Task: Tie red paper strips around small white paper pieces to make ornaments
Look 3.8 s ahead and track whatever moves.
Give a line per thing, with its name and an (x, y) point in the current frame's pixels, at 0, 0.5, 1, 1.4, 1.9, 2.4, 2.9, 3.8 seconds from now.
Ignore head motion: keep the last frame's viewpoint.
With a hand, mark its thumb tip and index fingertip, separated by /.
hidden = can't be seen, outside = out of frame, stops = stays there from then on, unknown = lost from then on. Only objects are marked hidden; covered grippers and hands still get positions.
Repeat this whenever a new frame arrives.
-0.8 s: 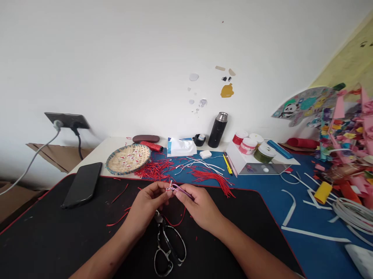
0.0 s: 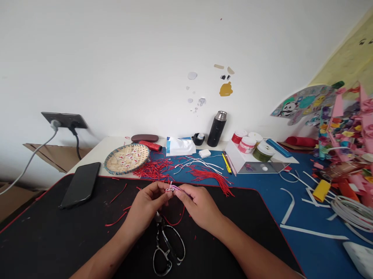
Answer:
left hand: (175, 191)/(174, 191) (174, 191)/(173, 191) (173, 191)/(173, 191) (173, 192)/(173, 192) (173, 194)/(174, 184) (173, 195)/(175, 183) (174, 196)/(176, 186) (174, 196)/(176, 188)
right hand: (176, 190)/(174, 200) (177, 191)/(174, 199) (178, 192)/(176, 198) (178, 193)/(177, 199) (177, 194)/(177, 201) (177, 193)/(181, 204) stops

